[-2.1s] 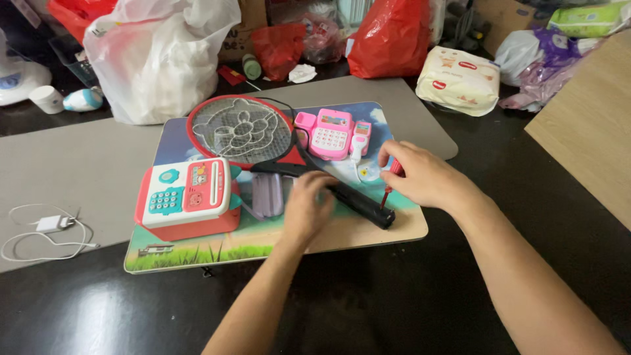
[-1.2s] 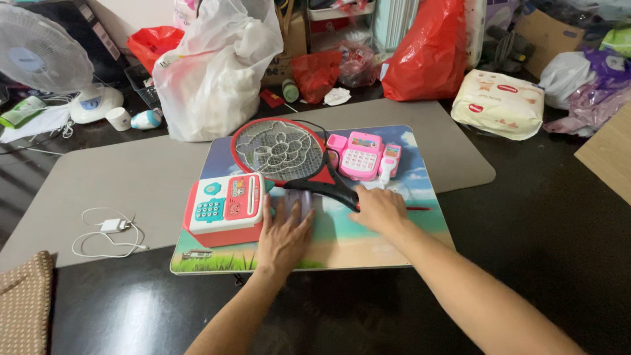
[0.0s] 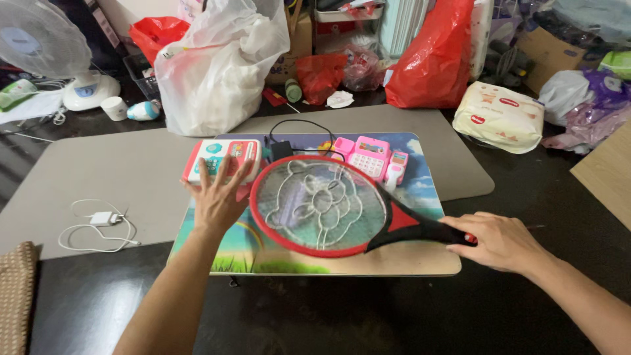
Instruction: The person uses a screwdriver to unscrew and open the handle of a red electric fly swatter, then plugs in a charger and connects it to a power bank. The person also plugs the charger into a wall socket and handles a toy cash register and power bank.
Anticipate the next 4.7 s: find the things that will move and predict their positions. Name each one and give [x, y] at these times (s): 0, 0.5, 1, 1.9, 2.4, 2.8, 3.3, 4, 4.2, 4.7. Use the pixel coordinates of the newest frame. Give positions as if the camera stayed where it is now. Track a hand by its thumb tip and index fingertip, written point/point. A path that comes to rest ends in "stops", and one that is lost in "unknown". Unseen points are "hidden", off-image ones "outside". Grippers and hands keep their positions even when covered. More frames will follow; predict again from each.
red and black electric fly swatter: [367, 217] [382, 239] [412, 236] [304, 233] [292, 232] stops
red screwdriver: [473, 238] [488, 250] [521, 259] [395, 225] [386, 188] [359, 193] [349, 186] [337, 193] [336, 196] [343, 188]
purple power bank with strap: [292, 205] [289, 189] [294, 178] [225, 143] [219, 150] stops
left hand: [251, 198]/[249, 163] [275, 240]/[278, 194] [294, 195]/[284, 166] [241, 158]/[214, 133] [332, 228]/[321, 195] [342, 246]/[319, 204] [341, 245]/[324, 205] stops
right hand: [450, 250]/[440, 217] [467, 263]/[451, 231] [497, 269]/[485, 236] [383, 240]/[369, 215] [376, 189]/[366, 181] [348, 182]/[351, 189] [339, 177]/[350, 178] [329, 192]/[334, 182] [327, 193]/[339, 177] [338, 190]/[341, 178]

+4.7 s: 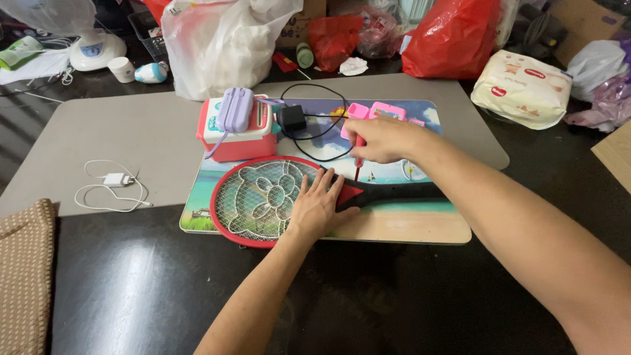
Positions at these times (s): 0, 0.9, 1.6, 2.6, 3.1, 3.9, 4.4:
right hand: [356, 156]/[359, 145] [359, 162]/[354, 147] [350, 161]/[354, 143] [359, 166]/[366, 151] [348, 164]/[360, 145] [354, 165]/[361, 149] [353, 170]/[368, 156]

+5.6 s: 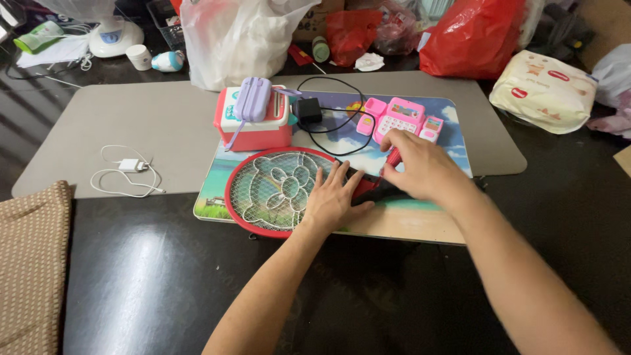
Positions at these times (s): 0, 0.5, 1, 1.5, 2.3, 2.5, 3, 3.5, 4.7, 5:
red and black electric fly swatter: [324, 189] [323, 190] [323, 189] [323, 189] [323, 189] [324, 189] [328, 191] [331, 186] [353, 183] [353, 183]
red screwdriver: [391, 161] [387, 158] [384, 162] [379, 164] [373, 164] [377, 164] [382, 164] [396, 162] [400, 164] [395, 165]
left hand: [370, 205]/[359, 169] [369, 206]/[359, 169] [370, 206]/[359, 168] [370, 206]/[359, 168] [369, 204]/[359, 169] [370, 205]/[359, 168] [335, 219]/[323, 170] [329, 230]/[308, 176] [351, 225]/[329, 174] [352, 227]/[330, 174]
right hand: [384, 166]/[386, 145] [380, 165]/[388, 151] [374, 166]/[382, 151] [372, 170]/[375, 158] [365, 179]/[371, 158] [367, 172]/[369, 159] [370, 173]/[380, 158] [384, 166]/[394, 147] [390, 169]/[400, 150] [382, 163]/[397, 150]

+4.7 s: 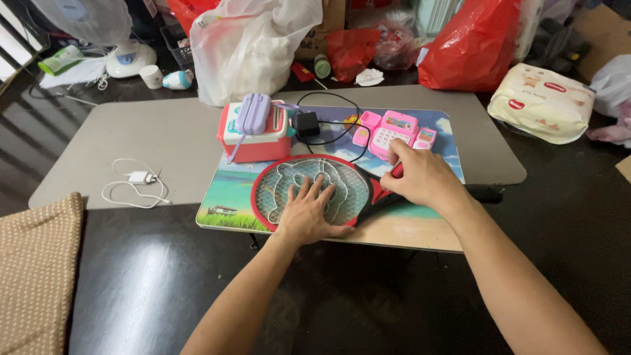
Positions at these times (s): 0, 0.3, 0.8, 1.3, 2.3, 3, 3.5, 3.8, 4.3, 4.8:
red screwdriver: [396, 173] [391, 173] [384, 174] [378, 178] [378, 179] [387, 179] [382, 178] [382, 178] [386, 172] [401, 160]
left hand: [351, 234]/[330, 184] [352, 235]/[331, 184] [353, 235]/[331, 183] [352, 234]/[331, 183] [351, 234]/[330, 183] [350, 234]/[329, 184] [351, 233]/[329, 183] [351, 234]/[330, 183] [328, 211]/[311, 177] [307, 205]/[286, 181]
right hand: [386, 178]/[396, 159] [379, 172]/[393, 159] [378, 179]/[382, 166] [372, 182]/[368, 167] [372, 180]/[371, 161] [380, 180]/[367, 165] [376, 176]/[376, 162] [375, 183]/[374, 167] [379, 177]/[382, 164] [391, 158]/[399, 154]

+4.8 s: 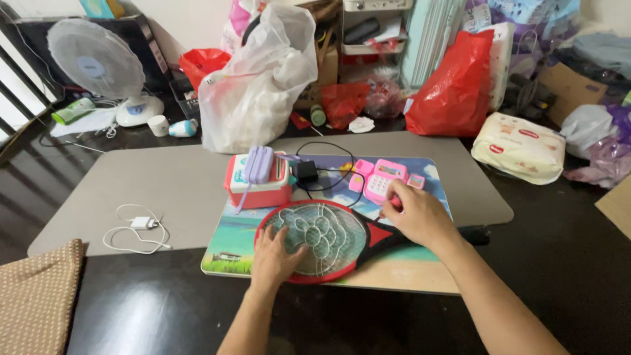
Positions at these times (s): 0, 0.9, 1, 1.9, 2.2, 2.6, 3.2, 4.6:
red and black electric fly swatter: [350, 237] [346, 234] [347, 234] [346, 235] [347, 234] [347, 235] [348, 236] [352, 200]
red screwdriver: [393, 203] [368, 195] [370, 195] [370, 194] [373, 195] [379, 203] [396, 233] [418, 210]
left hand: [306, 248]/[285, 225] [313, 249]/[294, 225] [313, 248]/[294, 225] [314, 250]/[293, 226] [314, 249]/[293, 226] [314, 250]/[294, 227] [288, 238]/[283, 224] [290, 205]/[292, 198]
right hand: [384, 202]/[392, 198] [363, 195]/[370, 188] [364, 196]/[370, 188] [365, 192]/[372, 187] [366, 192]/[370, 189] [390, 203]/[379, 203] [402, 253]/[400, 230] [411, 244]/[427, 228]

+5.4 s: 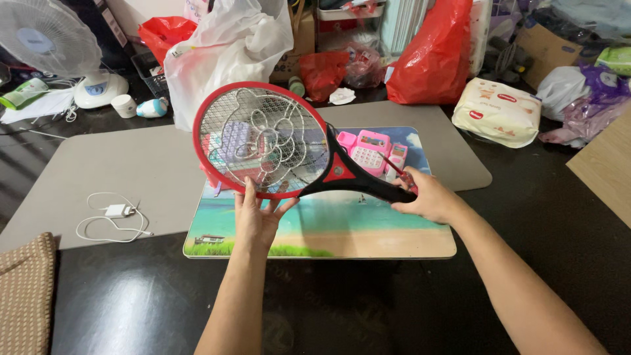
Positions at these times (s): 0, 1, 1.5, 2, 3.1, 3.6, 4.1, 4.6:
red and black electric fly swatter: [311, 160] [278, 172] [279, 174] [277, 173] [281, 170] [284, 156] stops
red screwdriver: [405, 178] [366, 194] [369, 196] [371, 195] [374, 196] [377, 191] [369, 190] [372, 188]
left hand: [248, 180]/[251, 177] [328, 190]/[328, 186] [332, 193]/[327, 182] [331, 191]/[324, 177] [331, 188]/[324, 185] [337, 187]/[329, 179] stops
right hand: [395, 208]/[406, 185] [355, 211]/[372, 192] [357, 212]/[373, 194] [356, 211]/[373, 191] [359, 221]/[373, 205] [359, 214]/[375, 204] [352, 210]/[377, 203] [353, 211]/[375, 201]

